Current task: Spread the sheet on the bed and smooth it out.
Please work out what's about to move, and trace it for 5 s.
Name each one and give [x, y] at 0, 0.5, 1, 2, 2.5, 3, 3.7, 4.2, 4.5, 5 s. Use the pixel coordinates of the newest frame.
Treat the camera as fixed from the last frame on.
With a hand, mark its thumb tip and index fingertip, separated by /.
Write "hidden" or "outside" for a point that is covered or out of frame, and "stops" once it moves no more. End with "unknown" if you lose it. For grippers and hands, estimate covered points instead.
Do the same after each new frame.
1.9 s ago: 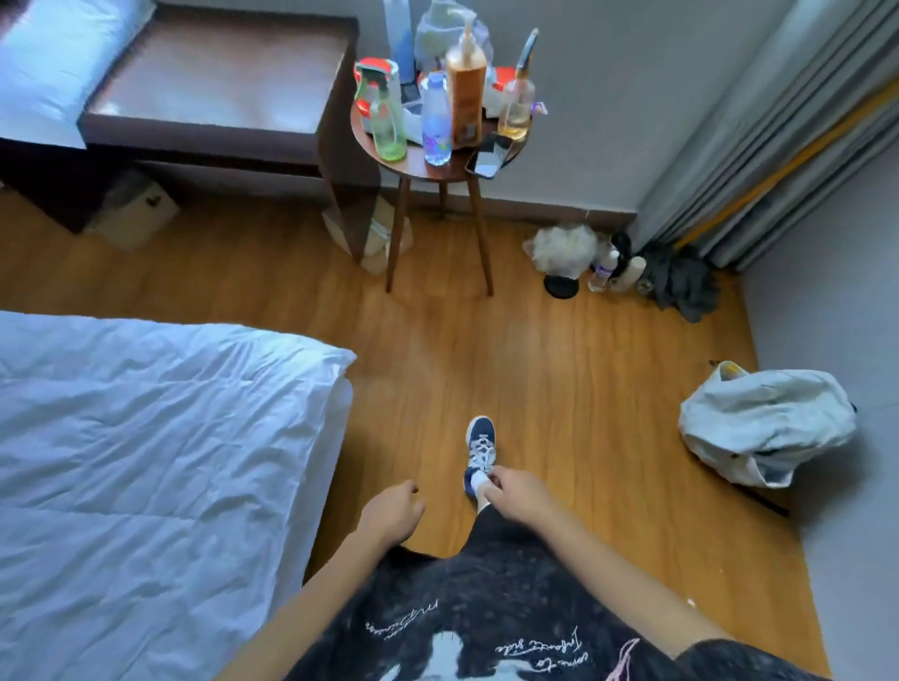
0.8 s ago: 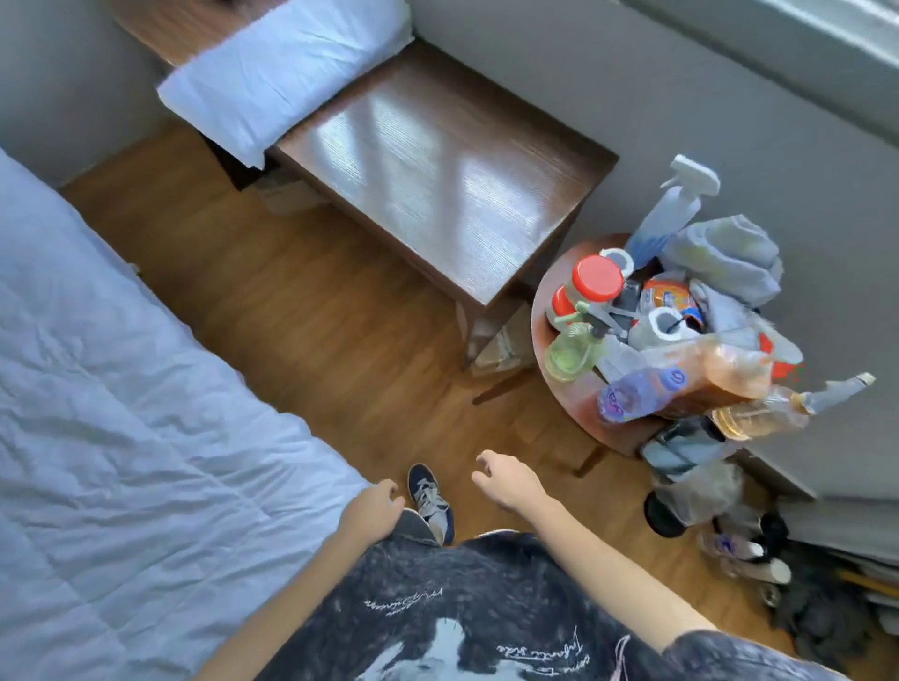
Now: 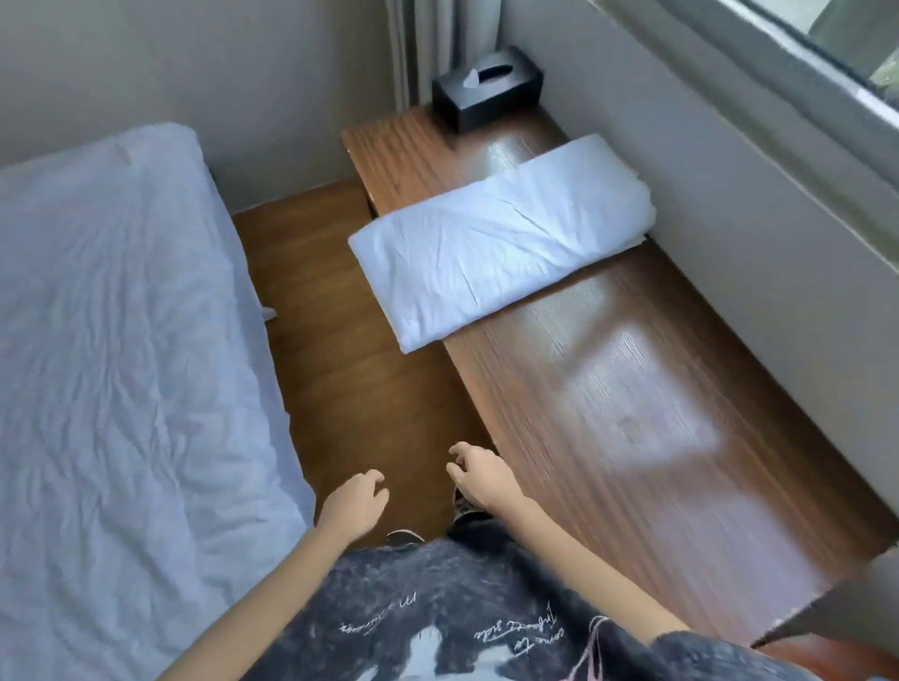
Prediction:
white bed sheet: [503, 236] [503, 236] [501, 251] [487, 252] [331, 231] [126, 271] outside outside outside outside
left hand: [384, 487]/[382, 477] [448, 238]/[455, 232] [482, 198]/[490, 179] [468, 182]/[470, 165] [273, 197]/[253, 188] [2, 235]/outside outside outside [17, 401]/outside outside
right hand: [449, 464]/[452, 453] [492, 257]/[496, 253] [533, 259]/[560, 294] [510, 217]/[541, 222] [327, 157]/[347, 139] [37, 183]/[47, 158] outside outside [1, 362]/[10, 351] [0, 367]/outside

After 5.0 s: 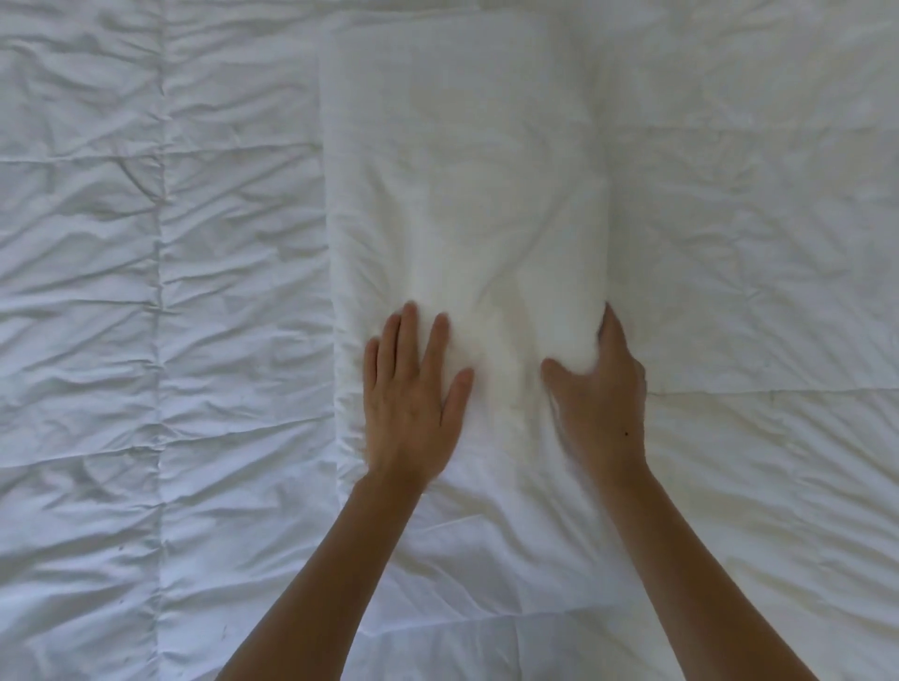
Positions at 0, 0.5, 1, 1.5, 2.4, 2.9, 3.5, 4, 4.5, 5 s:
white bed sheet: [475, 316] [449, 303] [245, 334] [289, 340] [353, 344] [311, 374] [269, 351] outside outside outside
left hand: [467, 362]/[439, 315] [370, 251]/[366, 213] outside [158, 381]/[143, 338] [558, 426]/[543, 353] [512, 429]/[489, 404] [229, 469]/[261, 386] outside outside outside
right hand: [550, 359]/[589, 294] [406, 440]/[378, 336] outside [326, 437]/[354, 390] [513, 557]/[542, 511] [549, 510]/[561, 476] [298, 326]/[376, 317] outside outside outside

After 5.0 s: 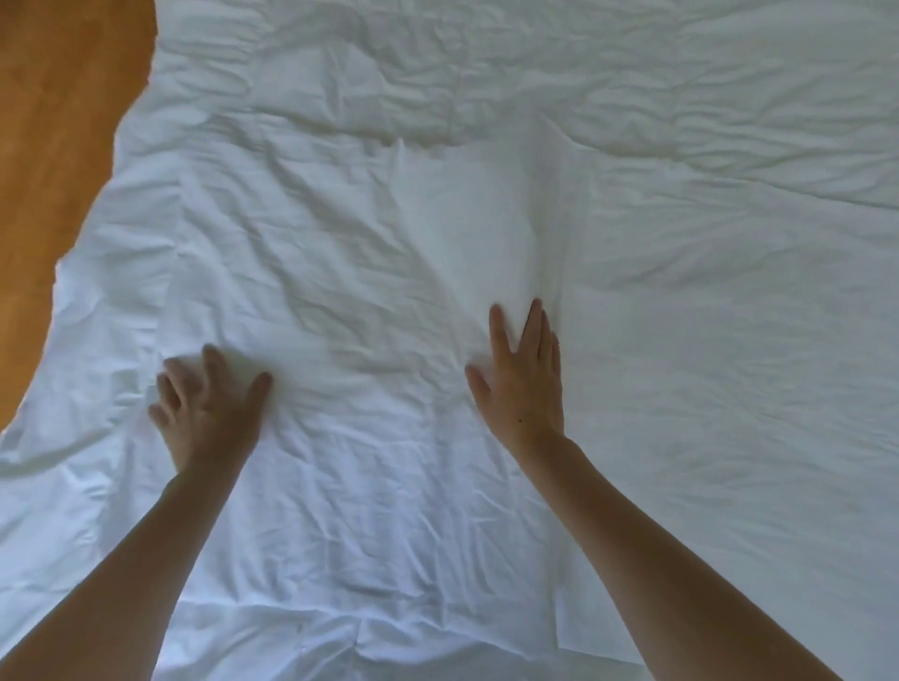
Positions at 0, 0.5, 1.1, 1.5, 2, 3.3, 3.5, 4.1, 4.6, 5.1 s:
white bed sheet: [576, 386] [576, 386] [205, 364] [258, 305] [285, 354] [424, 395] [423, 436] [634, 574] [577, 506] [572, 503]
left hand: [263, 375]/[206, 350] [191, 421]/[147, 414] [11, 412]/[10, 426] [96, 368]/[77, 364] [105, 419]/[125, 398] [208, 516]/[237, 510] [115, 604]/[139, 558] outside outside outside
right hand: [474, 365]/[501, 310] [201, 297]/[125, 261] [69, 256]/[60, 265] [175, 280]/[173, 247] [191, 285]/[160, 267] [489, 369]/[480, 343] [469, 463]/[465, 446] outside [808, 582]/[802, 548] outside

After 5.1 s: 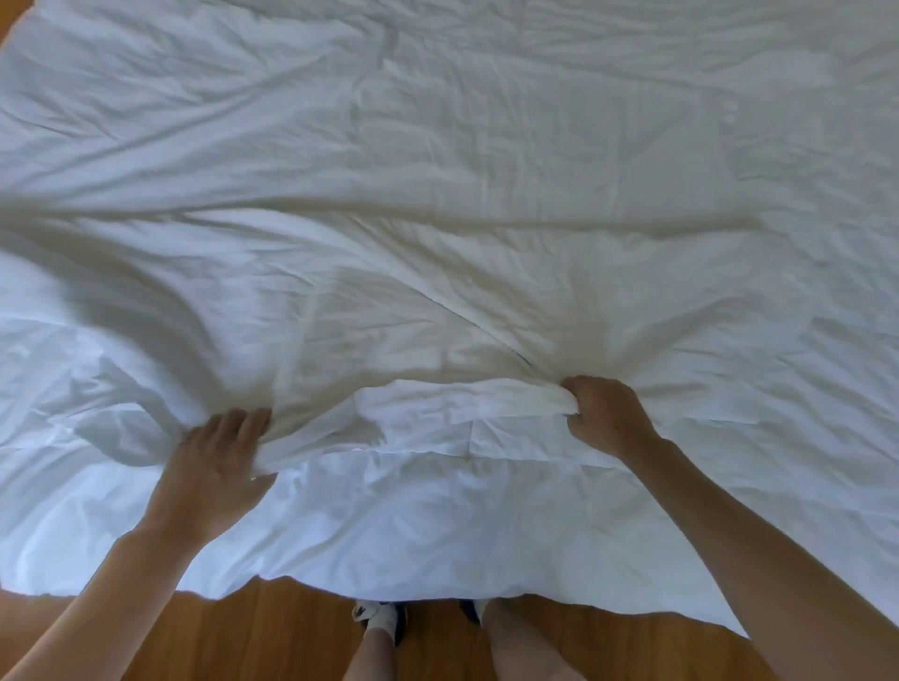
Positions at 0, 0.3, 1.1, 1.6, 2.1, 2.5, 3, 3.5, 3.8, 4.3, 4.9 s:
white bed sheet: [407, 253] [427, 264] [254, 401] [338, 373] [376, 368] [414, 415] [347, 370] [279, 396] [277, 367] [161, 393] [254, 283]
left hand: [263, 474]/[254, 427] [241, 449]/[252, 431] outside outside outside outside/[281, 644] outside outside outside outside outside
right hand: [577, 413]/[563, 397] [587, 423]/[578, 417] outside outside outside outside [635, 502]/[717, 544] outside outside unknown

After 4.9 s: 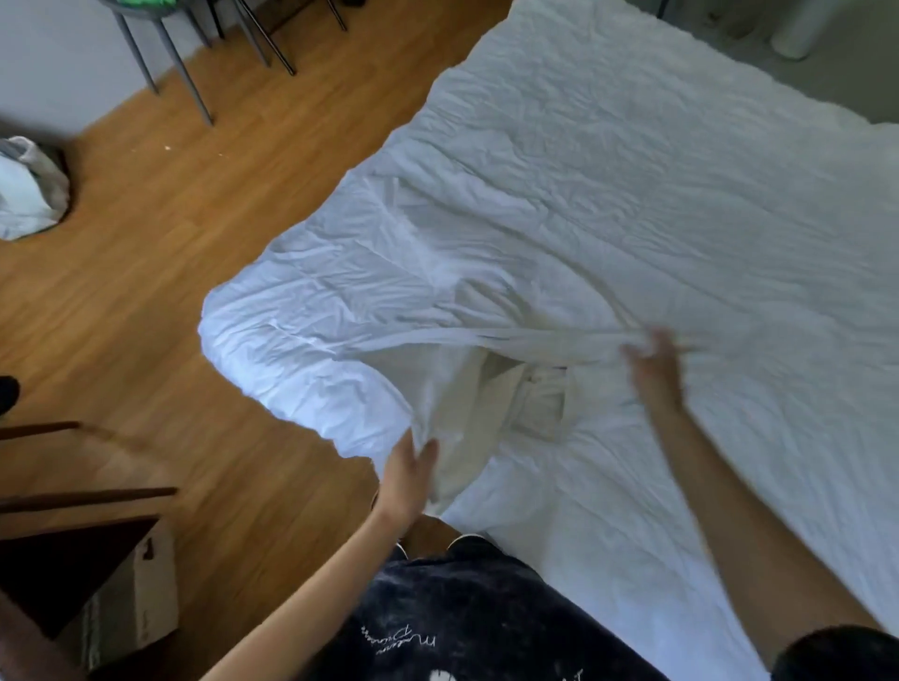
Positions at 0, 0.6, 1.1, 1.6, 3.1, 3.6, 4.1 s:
white bed sheet: [478, 323] [514, 335] [511, 342] [514, 337] [511, 346] [563, 325] [519, 335]
left hand: [432, 441]/[436, 437] [451, 456]/[447, 479] [427, 462]/[426, 486] [462, 458]/[449, 478] [386, 364]/[397, 379] [223, 273]/[198, 295] [409, 367]/[404, 376]
right hand: [613, 350]/[635, 340] [454, 474]/[461, 468] [452, 475]/[457, 484] [452, 474]/[458, 484] [519, 427]/[542, 421] outside [642, 381]/[664, 364]

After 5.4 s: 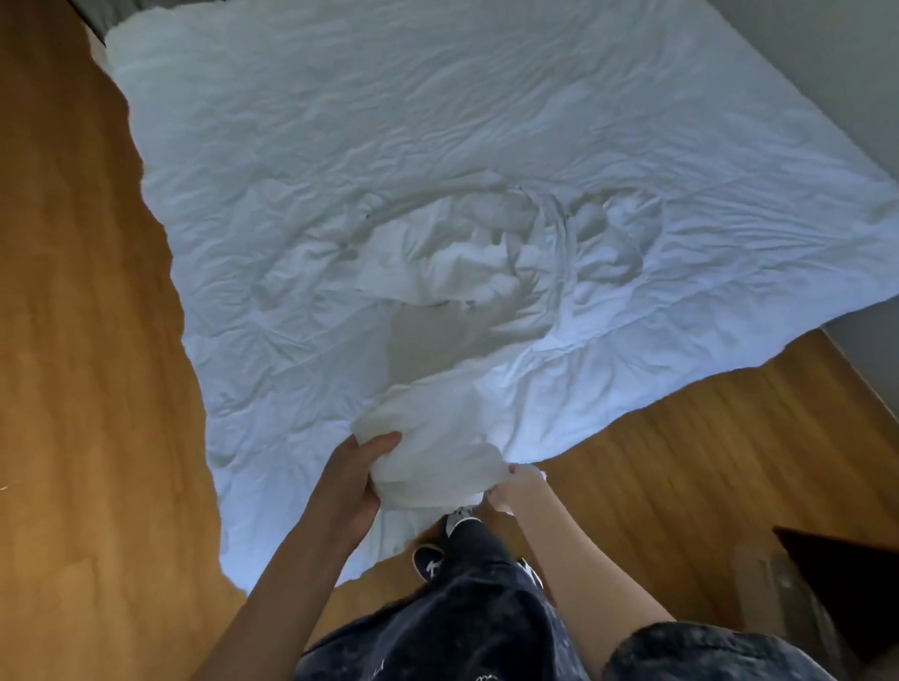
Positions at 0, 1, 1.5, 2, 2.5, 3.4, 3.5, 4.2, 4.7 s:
white bed sheet: [457, 302] [330, 426] [424, 356] [424, 356] [424, 356] [444, 335] [454, 331] [467, 318] [423, 341]
left hand: [405, 435]/[407, 412] [166, 519]/[175, 524] [167, 530]/[147, 538] [128, 462]/[129, 464] [204, 332]/[204, 335] [346, 248]/[344, 248] [365, 231]/[364, 233] [420, 178]/[410, 189] [340, 196]/[335, 201]
right hand: [504, 469]/[498, 460] outside [263, 671]/outside [204, 558]/[222, 560] [307, 434]/[323, 434] [469, 288]/[475, 298] [475, 274]/[477, 282] [333, 228]/[341, 204] [269, 282]/[285, 262]

